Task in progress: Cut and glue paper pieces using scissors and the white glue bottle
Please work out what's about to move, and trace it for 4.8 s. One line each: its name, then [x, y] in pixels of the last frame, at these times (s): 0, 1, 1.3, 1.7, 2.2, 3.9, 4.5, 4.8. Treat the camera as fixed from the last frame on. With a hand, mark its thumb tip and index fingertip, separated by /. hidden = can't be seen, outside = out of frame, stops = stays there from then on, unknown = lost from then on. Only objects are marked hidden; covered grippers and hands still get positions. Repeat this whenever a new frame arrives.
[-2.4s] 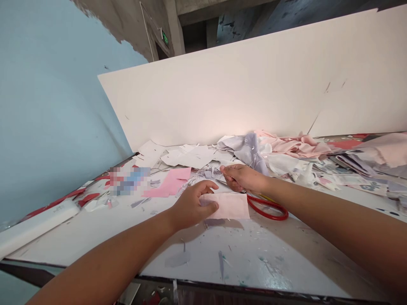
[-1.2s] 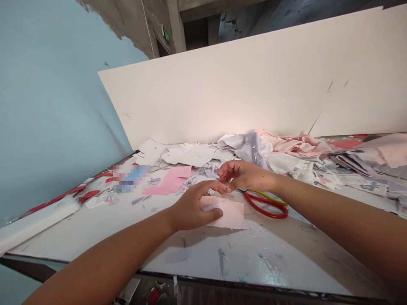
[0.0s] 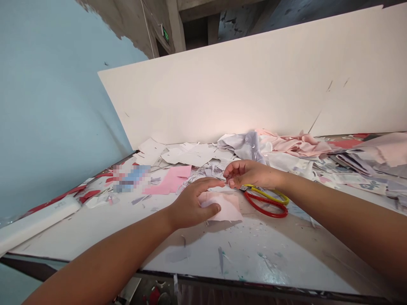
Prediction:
pale pink rectangular paper piece: [223, 207] [224, 210] [225, 212] [225, 209] [227, 212] [221, 196] [228, 200] [229, 199]
left hand: [218, 206]/[224, 185] [219, 210]/[229, 186] [220, 213]/[231, 185] [220, 210]/[227, 179] [222, 210]/[227, 180] [211, 189]/[209, 176] [212, 196]/[217, 182] [210, 196]/[218, 182]
right hand: [230, 184]/[226, 178] [225, 183]/[225, 182] [227, 183]/[226, 180] [225, 178]/[225, 180] [228, 177]/[229, 179] [233, 180]/[230, 169] [295, 177]/[304, 143] [306, 175]/[312, 144]

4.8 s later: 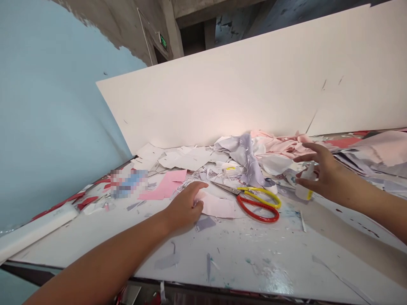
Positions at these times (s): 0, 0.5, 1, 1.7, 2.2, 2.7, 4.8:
red and yellow scissors: [251, 198] [251, 198] [254, 199] [258, 200] [264, 200] [278, 193] [229, 152]
left hand: [200, 202]/[208, 187] [199, 203]/[209, 189] [199, 201]/[208, 189] [190, 195]/[199, 180] [186, 188]/[192, 186] [211, 165]/[215, 160] [211, 167]/[209, 160]
right hand: [295, 178]/[300, 147] [294, 180]/[291, 160] unknown

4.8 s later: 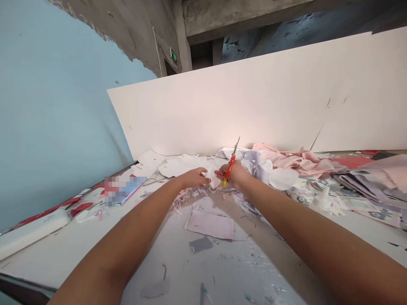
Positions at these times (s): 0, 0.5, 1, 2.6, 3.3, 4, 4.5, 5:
red and yellow scissors: [231, 164] [232, 166] hidden hidden [220, 209] [208, 197] [207, 197] [206, 200]
thin white paper piece: [213, 175] [216, 173] [206, 176] [198, 179] [194, 177] [189, 176] stops
left hand: [211, 180]/[209, 172] [218, 179]/[212, 173] [197, 182]/[198, 177] [186, 188]/[183, 184] [180, 182]/[177, 180] stops

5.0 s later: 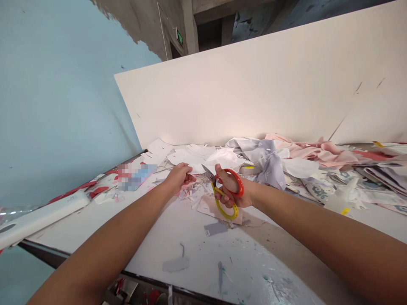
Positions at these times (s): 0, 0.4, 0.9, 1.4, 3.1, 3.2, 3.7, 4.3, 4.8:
red and yellow scissors: [223, 187] [224, 188] [221, 187] [220, 185] [239, 173] [243, 172] [245, 172] [243, 185] [236, 193]
thin white paper piece: [200, 165] [199, 165] [198, 165] [197, 164] [217, 177] [221, 178] [217, 166] [206, 163] [203, 164]
left hand: [193, 171]/[189, 168] [193, 171]/[189, 168] [192, 170]/[189, 168] [192, 170]/[189, 167] [214, 166]/[212, 168] [218, 173]/[217, 174] [211, 171]/[208, 164] [195, 161]/[188, 161] [198, 161]/[193, 162]
right hand: [217, 162]/[217, 186] [213, 166]/[220, 187] [216, 163]/[216, 188] [215, 162]/[212, 185] [223, 184]/[236, 170] [227, 179]/[240, 167] [235, 165]/[244, 170] [227, 192]/[242, 185] [221, 197]/[235, 190]

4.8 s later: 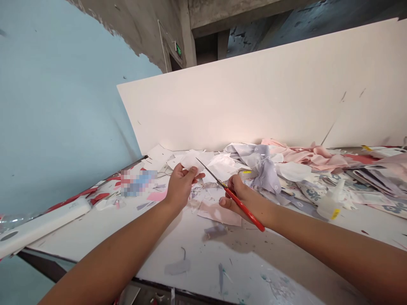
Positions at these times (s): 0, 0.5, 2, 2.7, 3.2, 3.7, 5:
thin white paper piece: [202, 169] [201, 169] [195, 169] [194, 171] [194, 170] [195, 172] [204, 179]
left hand: [197, 166]/[193, 168] [202, 169]/[198, 170] [197, 169]/[198, 171] [192, 167]/[196, 177] [191, 167]/[195, 176] [190, 167]/[193, 176] [203, 175]/[206, 193]
right hand: [219, 200]/[232, 193] [221, 198]/[232, 192] [223, 198]/[234, 195] [222, 201]/[232, 196] [219, 206]/[229, 196] [222, 195]/[234, 201] [224, 195]/[230, 201]

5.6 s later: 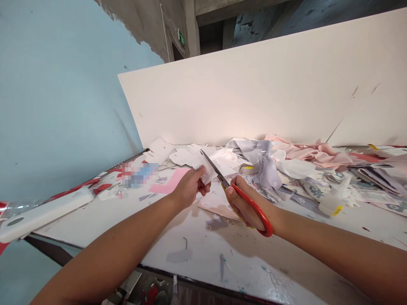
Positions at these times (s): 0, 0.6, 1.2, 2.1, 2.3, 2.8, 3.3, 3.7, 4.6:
red and yellow scissors: [237, 192] [237, 189] [242, 183] [243, 179] [247, 175] [239, 181] [245, 172] [238, 181] [254, 174]
thin white paper piece: [209, 172] [209, 172] [220, 189] [221, 186] [224, 183] [223, 196] [220, 183] [206, 172] [205, 166]
left hand: [204, 167]/[208, 186] [205, 166]/[208, 185] [211, 185]/[219, 177] [218, 180]/[213, 176] [219, 184]/[216, 177] [220, 201]/[219, 199] [219, 190]/[218, 189] [210, 171]/[207, 169] [204, 164]/[203, 166]
right hand: [226, 186]/[237, 196] [227, 184]/[236, 196] [226, 192]/[241, 198] [229, 189]/[244, 191] [232, 186]/[246, 188] [229, 193]/[238, 181] [233, 170]/[241, 171] [227, 186]/[238, 176] [238, 180]/[255, 169]

